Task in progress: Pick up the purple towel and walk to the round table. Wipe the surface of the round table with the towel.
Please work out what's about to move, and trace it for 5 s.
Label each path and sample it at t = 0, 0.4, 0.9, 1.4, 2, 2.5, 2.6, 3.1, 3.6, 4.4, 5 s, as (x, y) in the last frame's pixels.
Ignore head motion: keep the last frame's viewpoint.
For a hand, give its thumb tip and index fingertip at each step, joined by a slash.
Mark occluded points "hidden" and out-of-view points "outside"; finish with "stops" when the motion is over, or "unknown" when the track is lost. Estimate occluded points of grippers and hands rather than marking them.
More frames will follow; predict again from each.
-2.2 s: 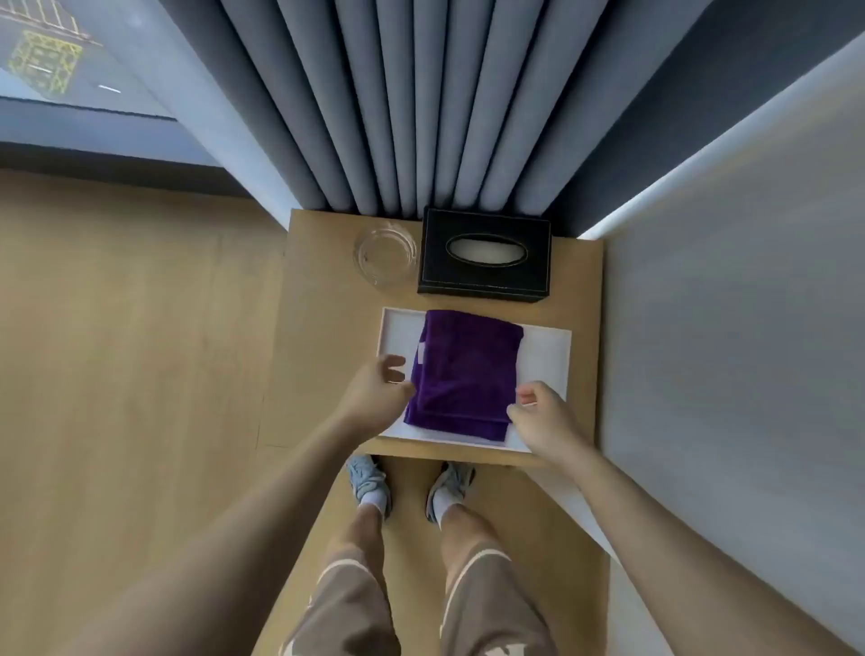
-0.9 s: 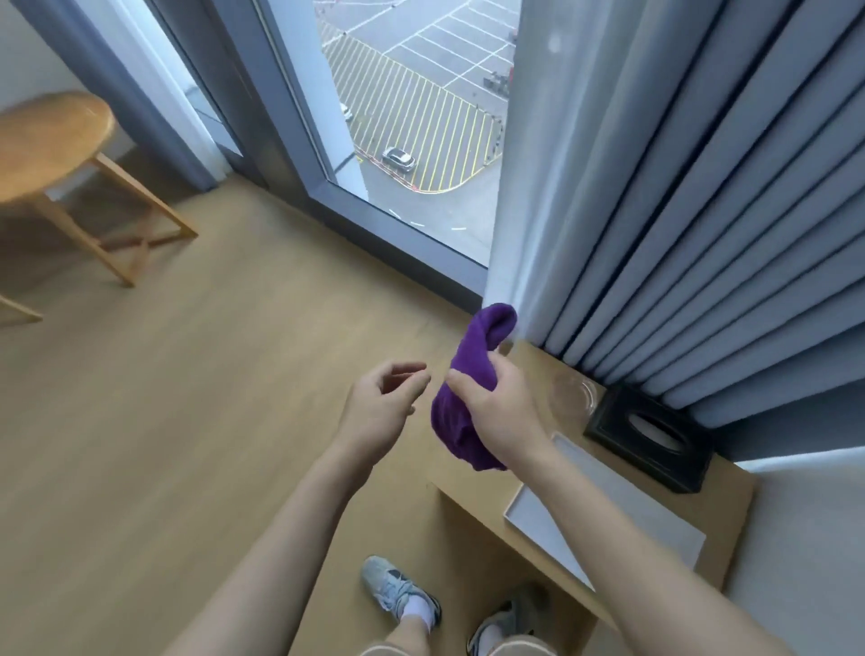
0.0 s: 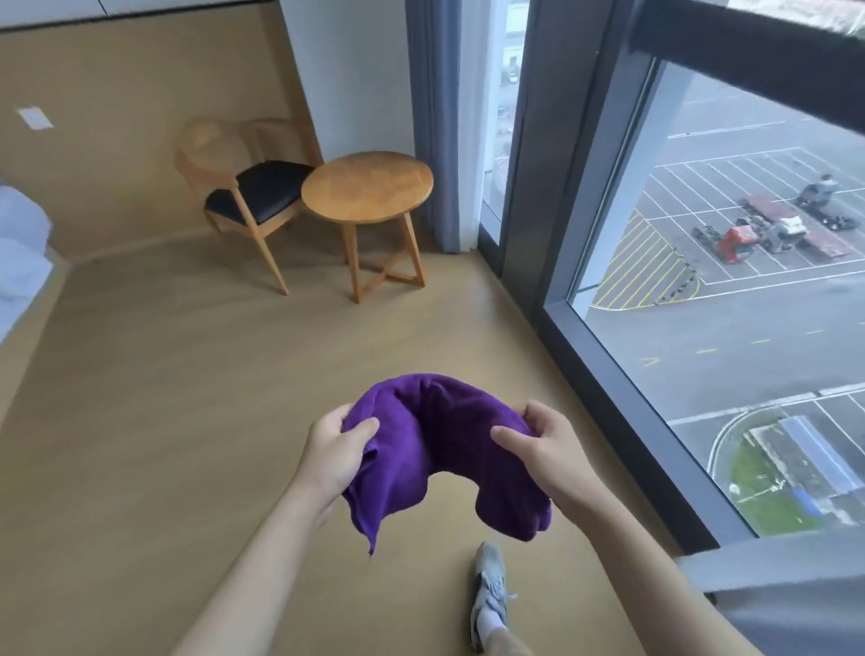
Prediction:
purple towel: (446, 430) (414, 290) (353, 202) (352, 158) (365, 147) (386, 163) (393, 169) (401, 174) (399, 187) stops
left hand: (371, 425)/(384, 423) (357, 293)/(363, 296) (298, 194)/(306, 209) (318, 145)/(317, 151) (330, 149)/(334, 143) (361, 172)/(365, 171) (367, 178)/(373, 177) (382, 176)/(382, 175) stops
right hand: (495, 435)/(510, 437) (457, 267)/(475, 271) (398, 196)/(403, 186) (399, 156)/(400, 147) (394, 135)/(392, 131) (404, 143)/(401, 145) (409, 151)/(406, 153) (402, 154)/(401, 153) (401, 177)/(412, 168) (402, 168)/(408, 164) (404, 170)/(404, 162)

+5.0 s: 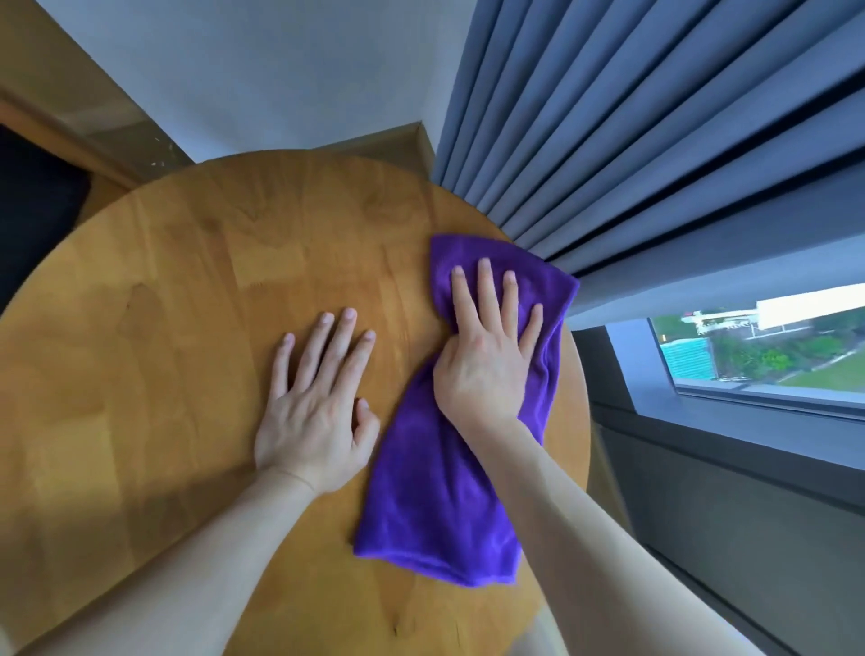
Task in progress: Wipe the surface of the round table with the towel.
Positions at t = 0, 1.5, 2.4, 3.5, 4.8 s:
purple towel: (459, 426) (465, 514) (478, 436) (488, 502) (434, 587)
left hand: (358, 403)/(362, 330) (358, 404)/(361, 327) (356, 403)/(359, 326) (360, 403)/(363, 326) (392, 435)/(412, 359)
right hand: (464, 340)/(464, 270) (466, 443)/(449, 364) (499, 347)/(538, 285) (495, 414)/(530, 341) (433, 498)/(472, 427)

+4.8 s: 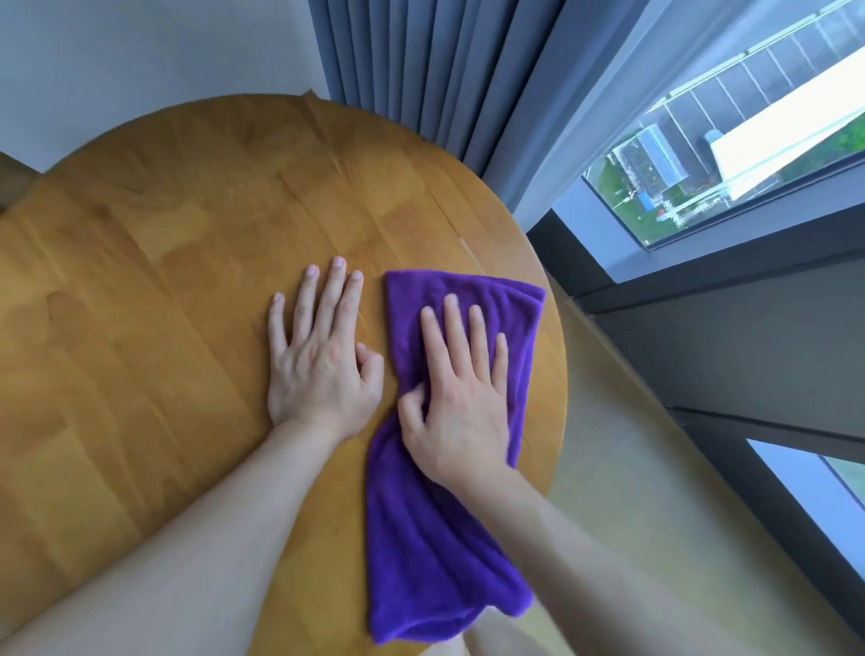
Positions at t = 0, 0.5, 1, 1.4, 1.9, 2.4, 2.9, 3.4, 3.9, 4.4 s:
purple towel: (446, 467) (449, 470) (441, 440) (461, 472) (445, 510) (415, 525) (388, 526) (384, 504) (423, 515) (421, 483)
right hand: (417, 390)/(429, 311) (432, 387)/(461, 314) (450, 350)/(499, 295) (480, 394)/(511, 326) (469, 435)/(502, 362) (444, 458)/(467, 390) (421, 475)/(439, 397) (409, 439)/(448, 362) (435, 457)/(465, 381) (438, 411)/(494, 346)

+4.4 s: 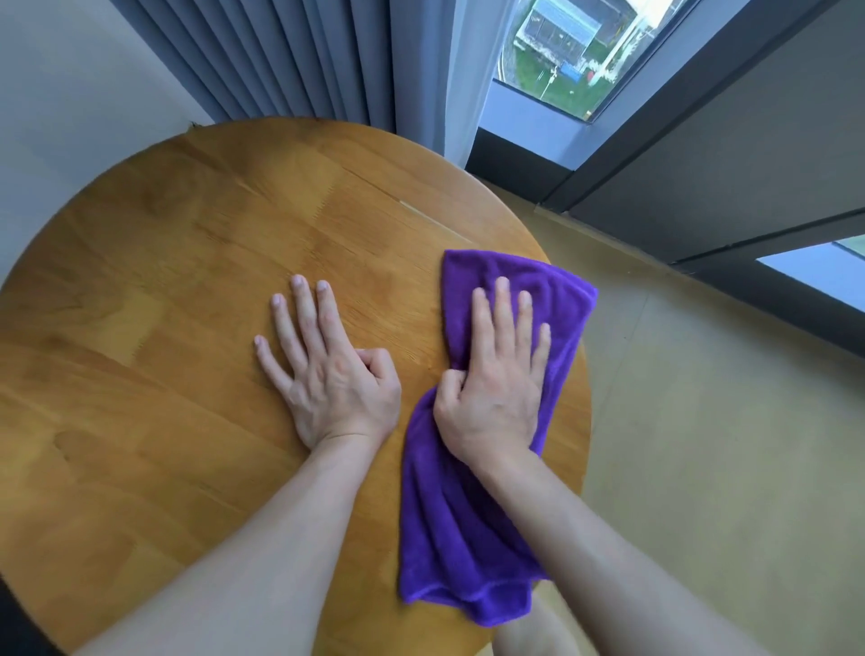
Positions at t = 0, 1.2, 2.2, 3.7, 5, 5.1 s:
purple towel: (473, 446) (453, 351) (492, 419) (447, 493) (437, 544) (460, 536)
left hand: (358, 357)/(310, 285) (361, 361)/(310, 288) (363, 357)/(312, 288) (367, 394)/(341, 311) stops
right hand: (459, 376)/(482, 292) (417, 307)/(415, 232) (497, 353)/(508, 285) (486, 439)/(530, 382) (441, 492)/(454, 408) (470, 488)/(468, 406)

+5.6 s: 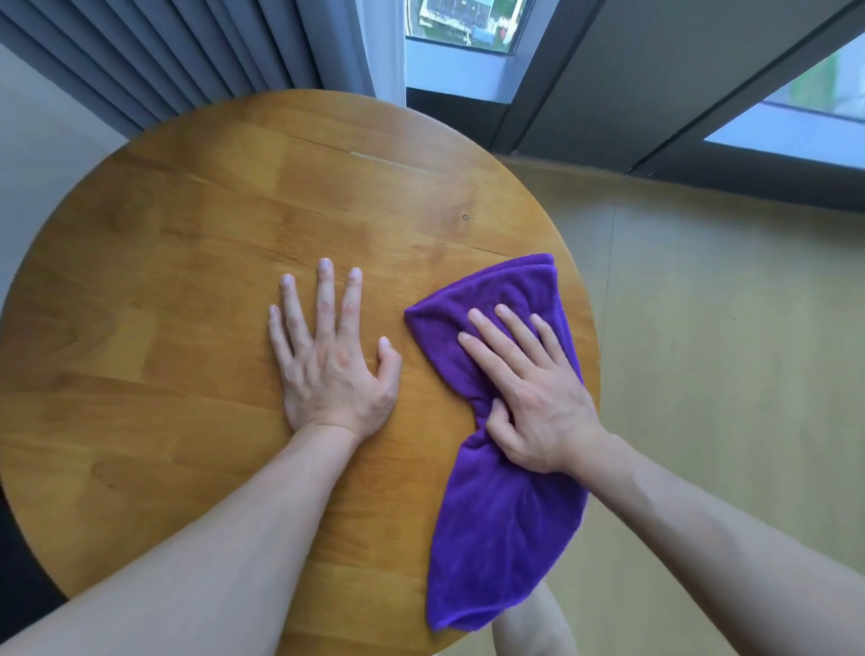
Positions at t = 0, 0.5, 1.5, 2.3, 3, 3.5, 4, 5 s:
purple towel: (503, 446) (497, 441) (479, 461) (487, 452) (499, 353) (462, 349) (431, 340) (374, 295)
left hand: (378, 342)/(343, 269) (375, 344)/(345, 271) (372, 347)/(342, 272) (377, 351)/(345, 272) (373, 347)/(342, 270) (369, 349)/(342, 273) (364, 356)/(337, 292) (329, 363)/(270, 320)
right hand: (496, 400)/(468, 329) (489, 394)/(483, 317) (477, 407)/(523, 345) (472, 416)/(443, 351) (475, 301)/(455, 240) (447, 298)/(462, 232) (403, 304)/(358, 253) (321, 260)/(275, 205)

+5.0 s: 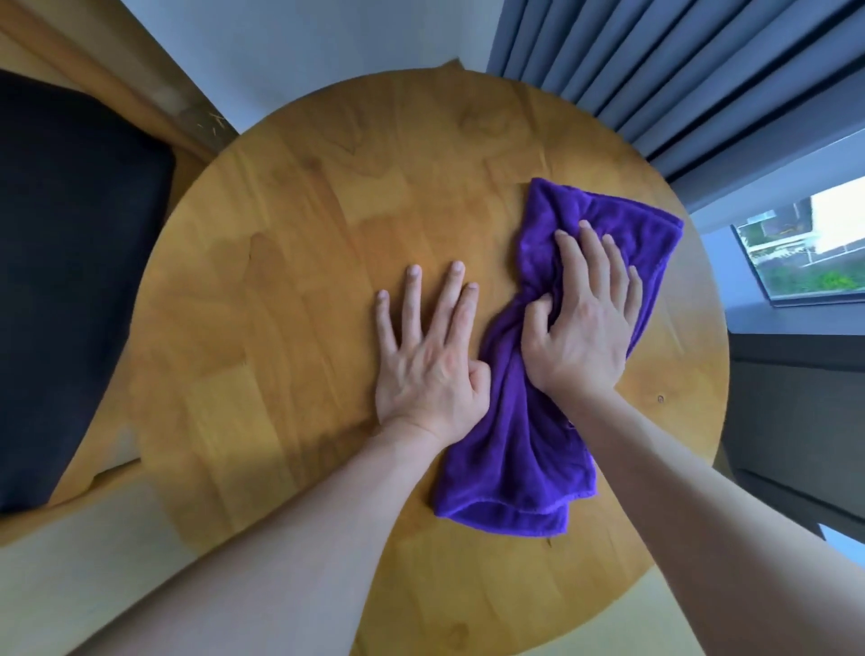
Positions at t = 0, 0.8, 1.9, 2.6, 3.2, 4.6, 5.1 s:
purple towel: (543, 363) (528, 309) (484, 337) (519, 269) (461, 304) (490, 268) (537, 262)
left hand: (460, 362)/(460, 286) (394, 299)/(396, 224) (381, 300)/(383, 222) stops
right hand: (545, 300)/(567, 233) (559, 258)/(624, 220) (488, 293)/(462, 220) (494, 215)/(490, 144) (438, 308)/(456, 195) (480, 250)/(480, 173) (530, 255)/(514, 148)

